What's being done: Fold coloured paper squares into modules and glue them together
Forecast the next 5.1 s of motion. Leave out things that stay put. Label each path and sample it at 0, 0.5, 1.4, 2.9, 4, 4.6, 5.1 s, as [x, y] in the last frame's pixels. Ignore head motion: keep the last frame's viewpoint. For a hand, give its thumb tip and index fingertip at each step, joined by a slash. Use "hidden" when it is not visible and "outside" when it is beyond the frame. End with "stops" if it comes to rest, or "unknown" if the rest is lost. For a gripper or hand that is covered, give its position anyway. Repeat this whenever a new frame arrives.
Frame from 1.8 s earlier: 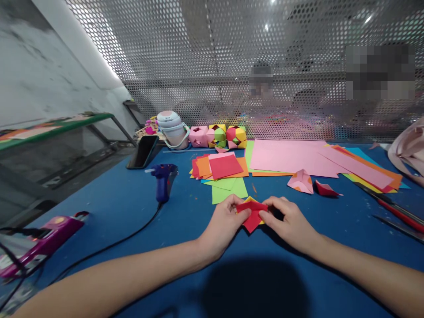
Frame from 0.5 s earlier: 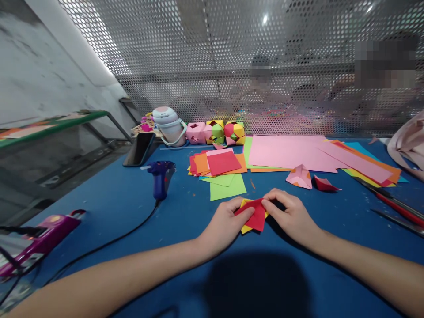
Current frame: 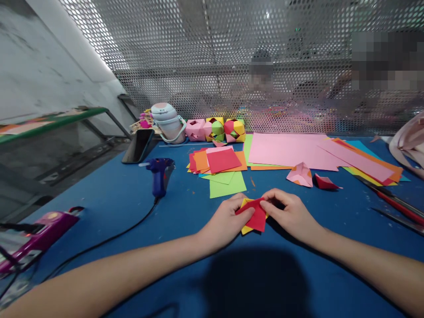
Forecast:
red and yellow folded paper module: [253, 216] [251, 211] [251, 211] [253, 216] [180, 194] [205, 196] [208, 196]
blue hot glue gun: [160, 171] [160, 171] [160, 171] [160, 171] [213, 196] [227, 199] [234, 197]
left hand: [255, 208]/[256, 217] [254, 203]/[256, 201] [251, 204]/[258, 205] [241, 211]/[254, 204] [177, 197]/[181, 191] [204, 197]/[208, 192] [206, 198]/[209, 193]
right hand: [263, 202]/[262, 207] [262, 206]/[266, 212] [262, 202]/[264, 207] [192, 182]/[195, 176] [213, 209]/[215, 206] [231, 208]/[233, 212] [235, 207]/[238, 211]

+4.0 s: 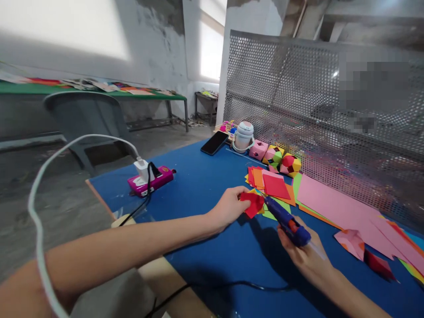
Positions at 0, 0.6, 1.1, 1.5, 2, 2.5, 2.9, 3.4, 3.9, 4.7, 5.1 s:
red and yellow folded paper module: [252, 203] [264, 214] [266, 215] [264, 216] [264, 217] [264, 218] [264, 219] stops
blue hot glue gun: [288, 222] [292, 229] [295, 230] [291, 230] [293, 233] [293, 232] [290, 233] [291, 234] [295, 234] [293, 238] [294, 239]
left hand: [249, 204]/[254, 201] [263, 214]/[268, 212] [263, 216]/[268, 213] [263, 216]/[267, 215] [263, 217]/[265, 215] [262, 218]/[265, 217] [263, 219]/[266, 218] [263, 220]/[266, 218] [262, 219]/[264, 217] [260, 218]/[263, 220] [264, 220]/[265, 221]
right hand: [282, 232]/[281, 229] [291, 239]/[292, 242] [292, 239]/[294, 244] [291, 241]/[292, 245] [292, 244]/[292, 247] [290, 242]/[291, 247] [290, 244]/[291, 249] [291, 244]/[292, 249] [293, 243]/[295, 250] [296, 251]/[296, 255] [294, 251]/[295, 255]

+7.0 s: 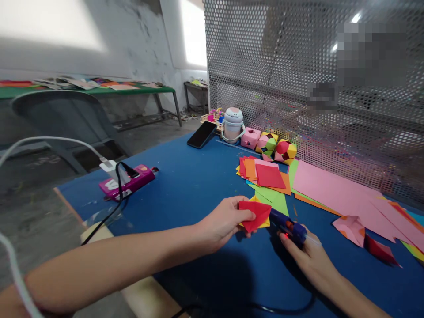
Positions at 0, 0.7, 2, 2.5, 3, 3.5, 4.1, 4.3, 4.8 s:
red and yellow folded paper module: [254, 215] [253, 222] [253, 221] [250, 210] [250, 208] [238, 183] [251, 214] [261, 237] [263, 238]
blue hot glue gun: [288, 227] [294, 242] [289, 239] [292, 224] [288, 225] [266, 200] [257, 197] stops
left hand: [257, 217]/[256, 210] [251, 222]/[252, 218] [250, 221]/[253, 218] [251, 212]/[251, 205] [253, 208]/[248, 201] [245, 184]/[240, 176] [257, 212]/[251, 206] [265, 229]/[260, 225] [265, 224]/[260, 227]
right hand: [282, 234]/[279, 235] [290, 248]/[293, 256] [288, 246]/[292, 259] [287, 234]/[287, 231] [285, 234]/[286, 235] [265, 208]/[266, 212] [292, 218]/[292, 221] [268, 229]/[267, 228] [269, 228]/[268, 231]

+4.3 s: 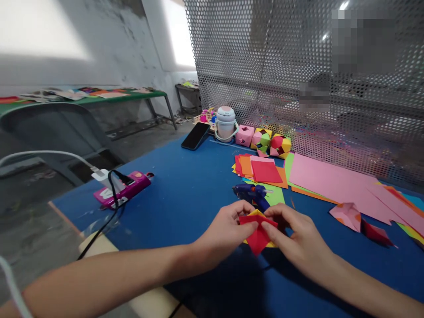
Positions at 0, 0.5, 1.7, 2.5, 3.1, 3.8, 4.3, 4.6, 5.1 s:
red and yellow folded paper module: [258, 231] [259, 231] [260, 239] [258, 225] [256, 234] [250, 214] [237, 191] [239, 198] [239, 200]
blue hot glue gun: [252, 193] [252, 193] [252, 193] [252, 193] [252, 193] [254, 191] [279, 192] [266, 204] [266, 205]
left hand: [261, 223]/[256, 220] [260, 218]/[257, 221] [262, 223]/[259, 227] [253, 222]/[246, 224] [260, 221]/[260, 231] [250, 200]/[254, 208] [235, 183]/[239, 191] [237, 189]/[237, 199] [238, 191]/[236, 202]
right hand: [264, 223]/[263, 222] [265, 222]/[265, 224] [264, 223]/[262, 224] [264, 222]/[263, 219] [264, 219]/[262, 225] [256, 207]/[254, 197] [273, 204]/[270, 203] [265, 212]/[264, 209] [268, 212]/[267, 212]

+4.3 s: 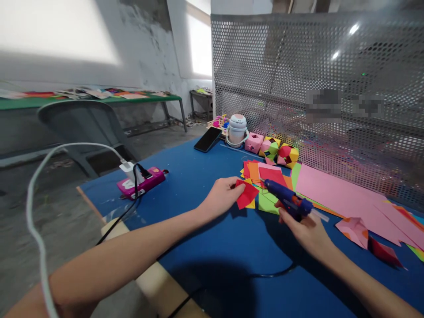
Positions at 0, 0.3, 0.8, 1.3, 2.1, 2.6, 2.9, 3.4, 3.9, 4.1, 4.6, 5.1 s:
red and yellow folded paper module: [246, 194] [247, 201] [247, 203] [247, 202] [248, 205] [247, 204] [247, 202] [246, 197] [243, 188] [242, 191] stops
blue hot glue gun: [288, 198] [274, 209] [274, 210] [275, 210] [274, 210] [274, 210] [276, 210] [285, 200] [284, 186] [274, 196] stops
left hand: [245, 186]/[248, 194] [245, 192]/[245, 202] [246, 194]/[244, 205] [246, 194]/[244, 205] [247, 196]/[245, 207] [246, 195]/[244, 205] [246, 194]/[245, 204] [244, 189]/[245, 197] [242, 182]/[245, 188] [240, 183]/[242, 191] [240, 186]/[241, 196] [239, 185]/[241, 192]
right hand: [280, 209]/[277, 209] [272, 217]/[271, 214] [274, 218]/[273, 217] [276, 218]/[275, 219] [274, 219]/[274, 219] [275, 217]/[275, 217] [275, 217]/[276, 218] [279, 209]/[278, 212] [274, 194]/[272, 205] [269, 204]/[270, 208] [269, 208]/[271, 210] [271, 207]/[271, 210]

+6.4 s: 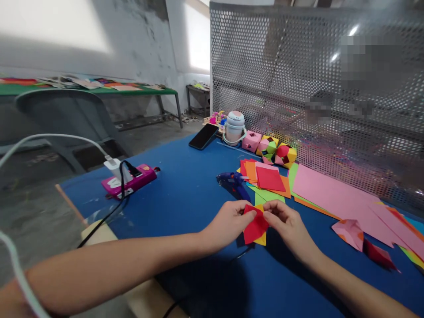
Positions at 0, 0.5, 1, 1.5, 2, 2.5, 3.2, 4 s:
right hand: [263, 213]/[262, 212] [264, 218]/[264, 218] [261, 220]/[261, 219] [262, 215]/[261, 215] [262, 218]/[260, 221] [265, 215]/[264, 221] [263, 216]/[261, 222] [269, 206]/[265, 212]

